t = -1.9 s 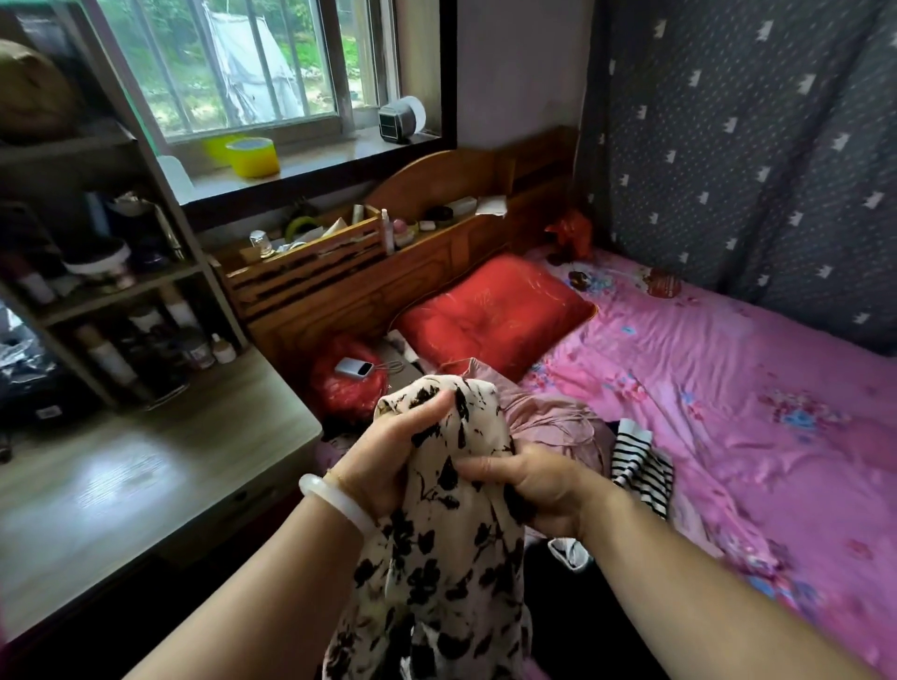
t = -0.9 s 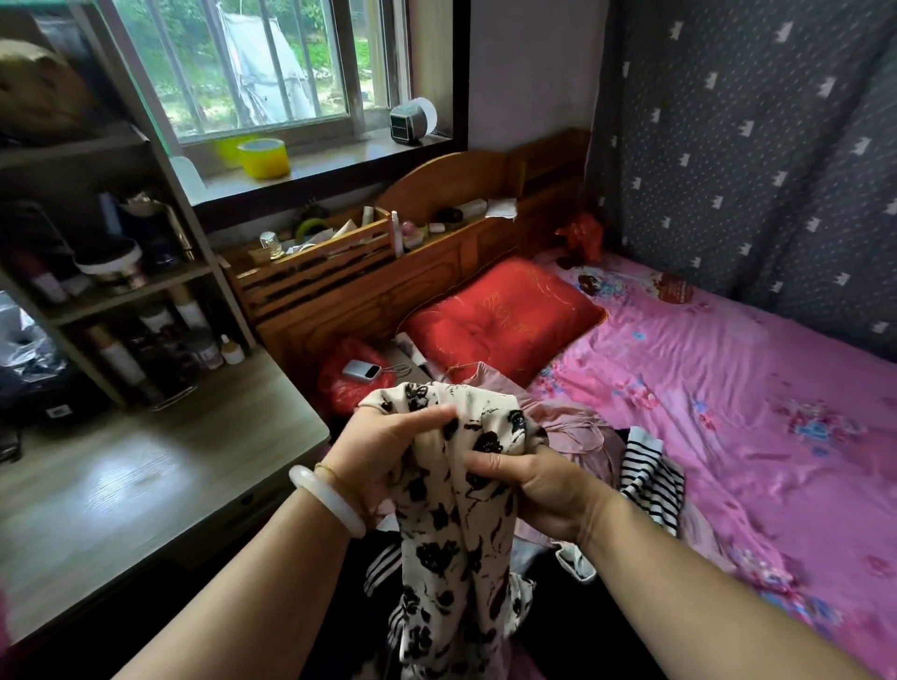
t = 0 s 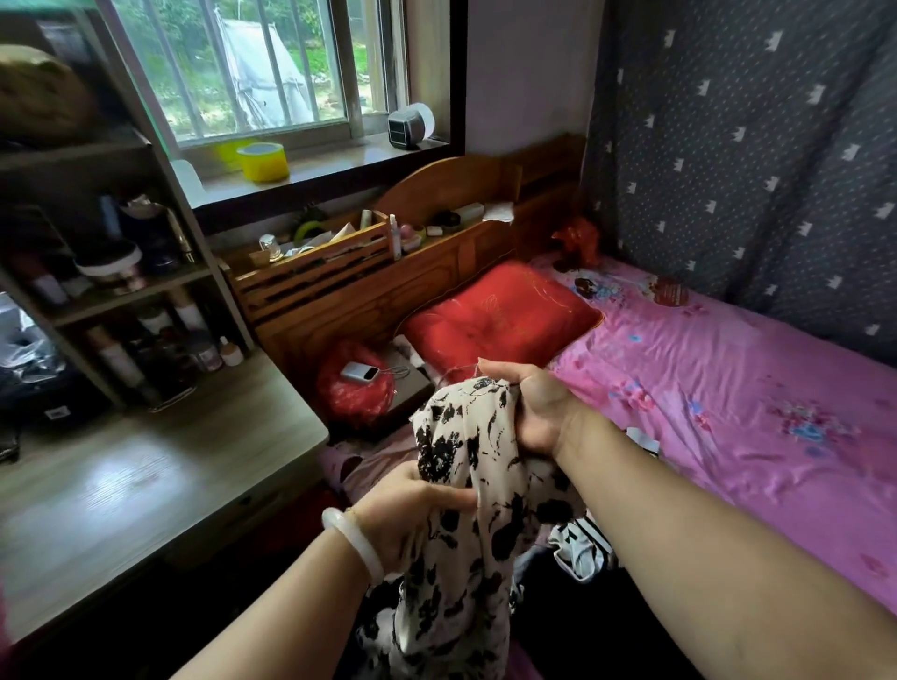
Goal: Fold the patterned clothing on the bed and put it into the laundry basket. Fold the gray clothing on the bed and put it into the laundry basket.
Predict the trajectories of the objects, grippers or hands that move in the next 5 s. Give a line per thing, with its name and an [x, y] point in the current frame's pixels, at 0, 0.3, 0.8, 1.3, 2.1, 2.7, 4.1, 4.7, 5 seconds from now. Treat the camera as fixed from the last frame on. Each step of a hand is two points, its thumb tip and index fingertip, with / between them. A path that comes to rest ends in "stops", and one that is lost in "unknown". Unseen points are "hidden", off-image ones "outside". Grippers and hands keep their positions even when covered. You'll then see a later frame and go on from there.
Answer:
cream garment with black floral pattern: [462, 519] [441, 529] [464, 509] [421, 408] [442, 453] [429, 460] [318, 643] stops
left hand: [479, 506]/[484, 497] [438, 443]/[452, 462] [428, 430]/[416, 427] [459, 457]/[422, 435] [424, 437]/[428, 406] [374, 436]/[364, 427] [209, 635]/[208, 607] [353, 570]/[358, 562] [425, 552]/[429, 538]
right hand: [474, 368]/[453, 396] [473, 424]/[478, 441] [477, 390]/[481, 400] [431, 364]/[410, 376] [462, 454]/[494, 457] [463, 443]/[451, 440] [335, 587]/[355, 557] [463, 562]/[453, 561] [465, 553]/[471, 551]

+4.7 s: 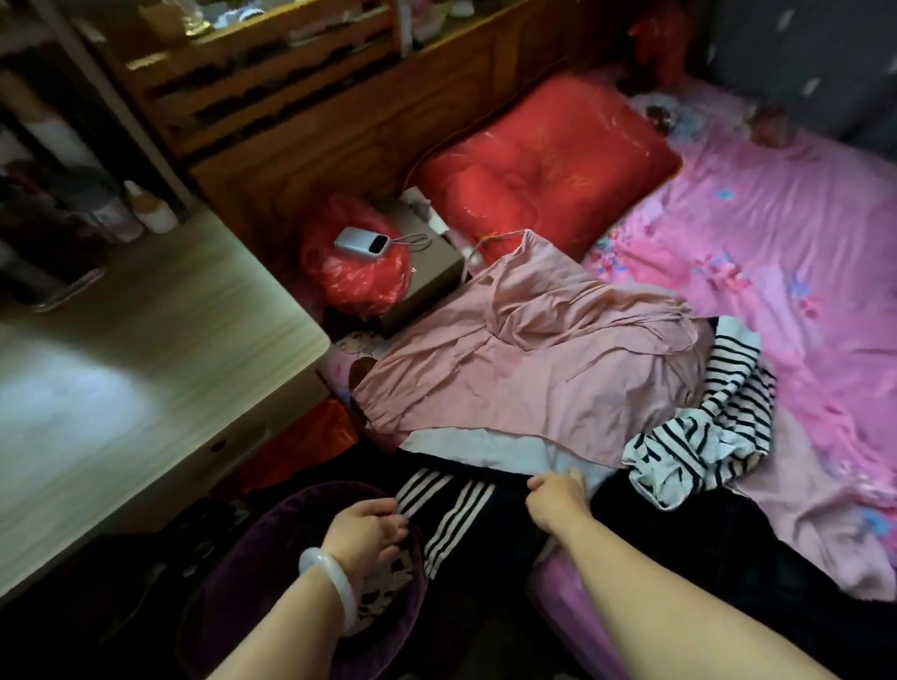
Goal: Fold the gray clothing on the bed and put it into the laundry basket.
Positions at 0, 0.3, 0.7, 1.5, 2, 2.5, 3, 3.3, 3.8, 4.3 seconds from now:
light gray trousers: [505, 453] [505, 453] [542, 436] [749, 443] [814, 487] [874, 506] outside outside [836, 458] [819, 375]
pink zippered garment: [540, 351] [540, 351] [540, 351] [540, 351] [540, 351] [722, 337] [816, 408] hidden hidden hidden
black trousers with white side stripes: [469, 519] [469, 519] [567, 486] [632, 468] [598, 498] stops
left hand: [390, 528]/[394, 510] [484, 496]/[489, 480] [567, 409]/[568, 439] [744, 381]/[755, 391] outside outside outside outside outside unknown
right hand: [530, 502]/[515, 498] [527, 484]/[531, 478] [591, 431]/[573, 443] outside outside outside outside outside outside unknown

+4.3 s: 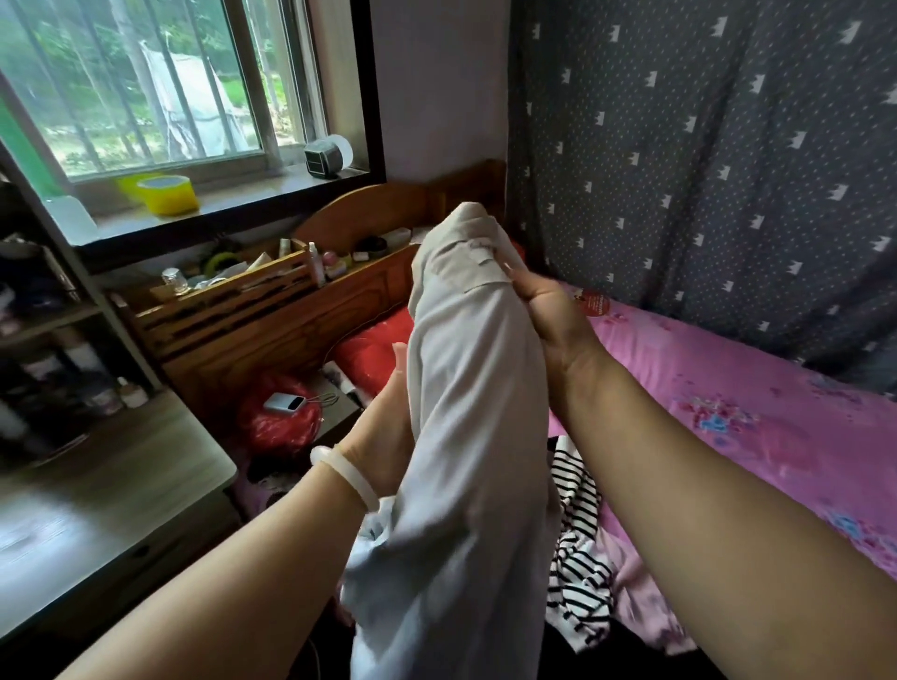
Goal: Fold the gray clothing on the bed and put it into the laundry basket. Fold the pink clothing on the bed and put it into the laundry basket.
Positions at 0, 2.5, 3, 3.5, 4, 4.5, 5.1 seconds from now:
light gray trousers: [469, 449] [338, 388] [299, 440] [259, 493] [166, 643] outside [217, 665]
left hand: [438, 348]/[478, 370] [233, 454]/[269, 429] unknown
right hand: [492, 274]/[465, 256] [386, 343]/[351, 349] unknown

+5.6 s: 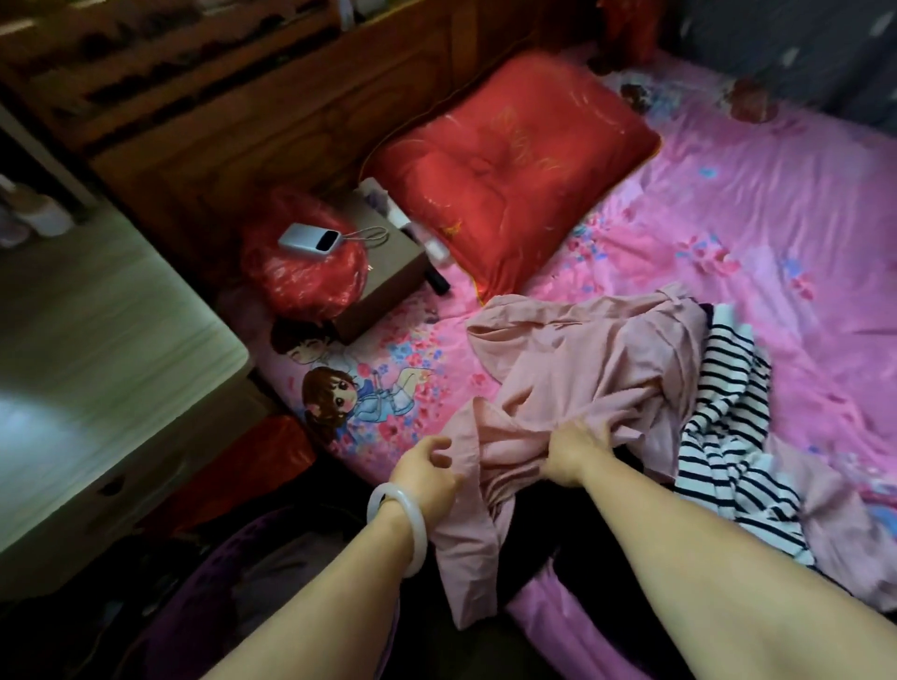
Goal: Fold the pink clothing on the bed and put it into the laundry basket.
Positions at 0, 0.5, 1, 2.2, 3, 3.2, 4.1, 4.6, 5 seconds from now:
pink zippered garment: [575, 393] [539, 414] [519, 337] [523, 354] [580, 355] [593, 355] [573, 340] [485, 420] [482, 388]
left hand: [460, 475]/[450, 443] [635, 434]/[597, 408] unknown
right hand: [545, 460]/[554, 444] [689, 297]/[709, 272] outside unknown

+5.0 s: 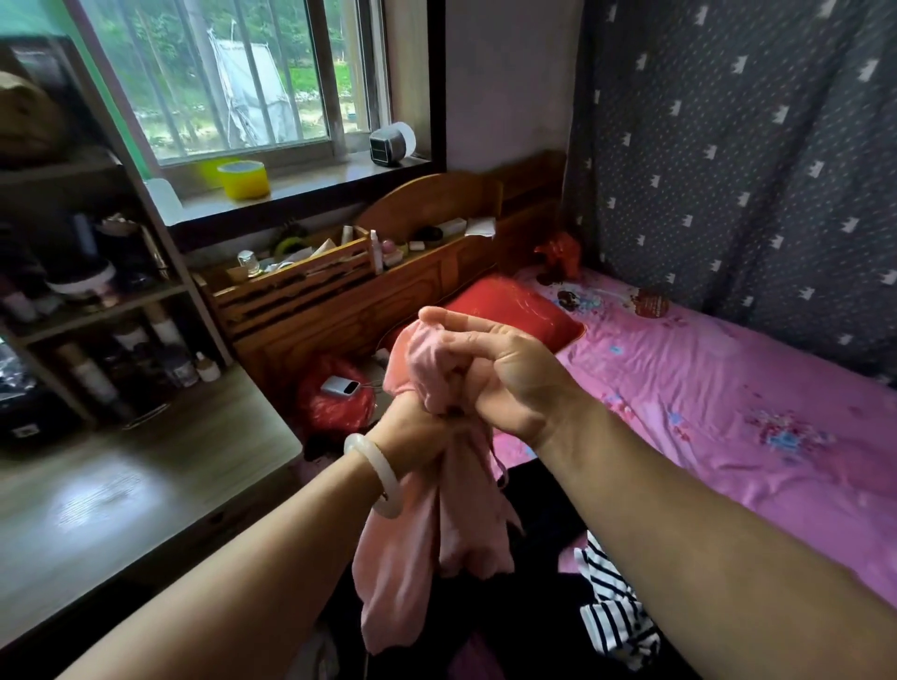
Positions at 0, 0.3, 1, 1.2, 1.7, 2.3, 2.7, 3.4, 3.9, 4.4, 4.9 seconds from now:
pink zippered garment: [435, 484] [423, 485] [423, 506] [425, 492] [405, 542] [385, 421] [343, 389] [366, 457] [284, 592] outside [303, 657]
left hand: [468, 426]/[470, 412] [404, 418]/[426, 401] [425, 458]/[405, 392] [438, 493]/[445, 451] [424, 401]/[417, 437] [416, 489]/[362, 443] [305, 421]/[275, 402] [291, 517]/[315, 488] [194, 585]/[213, 572] outside/[170, 670] [222, 624]/[214, 608]
right hand: [435, 341]/[421, 317] [440, 410]/[429, 308] [443, 415]/[424, 427] [426, 390]/[396, 409] [397, 487]/[371, 416] [374, 370]/[354, 380] [361, 349]/[328, 357] [372, 420]/[350, 425] [274, 551]/[263, 547] [268, 632]/[321, 588] [337, 598]/[363, 571]

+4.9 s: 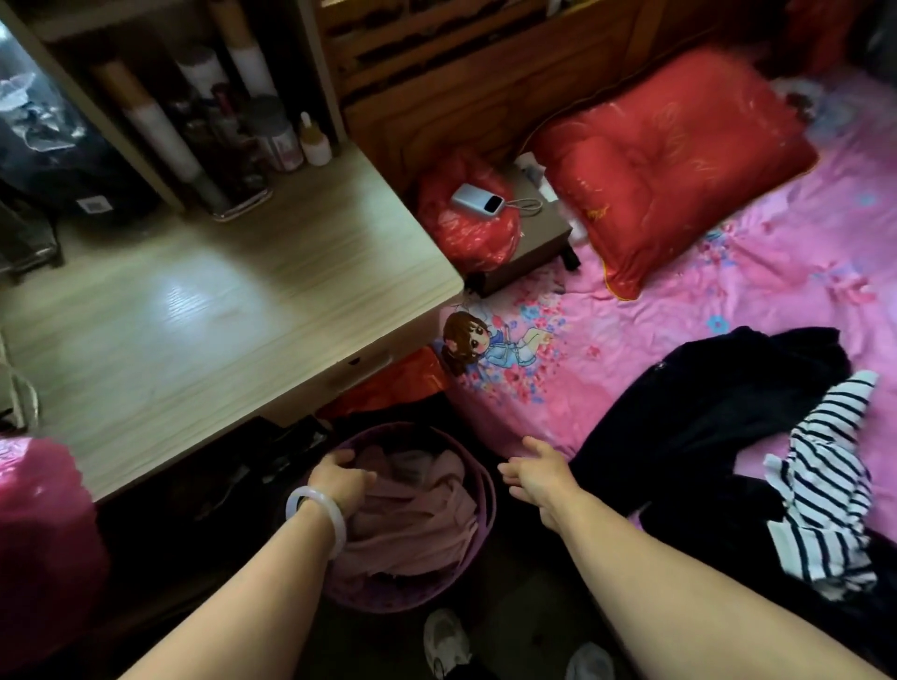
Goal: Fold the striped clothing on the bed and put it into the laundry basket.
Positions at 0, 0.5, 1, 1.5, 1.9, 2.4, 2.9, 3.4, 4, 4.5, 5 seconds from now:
black and white striped top: [824, 484] [824, 484] [841, 484] outside outside outside outside outside [867, 505] outside [791, 440]
left hand: [374, 474]/[360, 452] [592, 444]/[588, 426] [708, 493]/[701, 473] outside outside [867, 419]/[834, 293] outside/[861, 323] outside [873, 305]/outside [778, 149]/[775, 199] [761, 285]/[864, 333]
right hand: [504, 473]/[525, 442] [694, 502]/[695, 483] [807, 552]/[820, 555] outside outside outside outside outside outside unknown

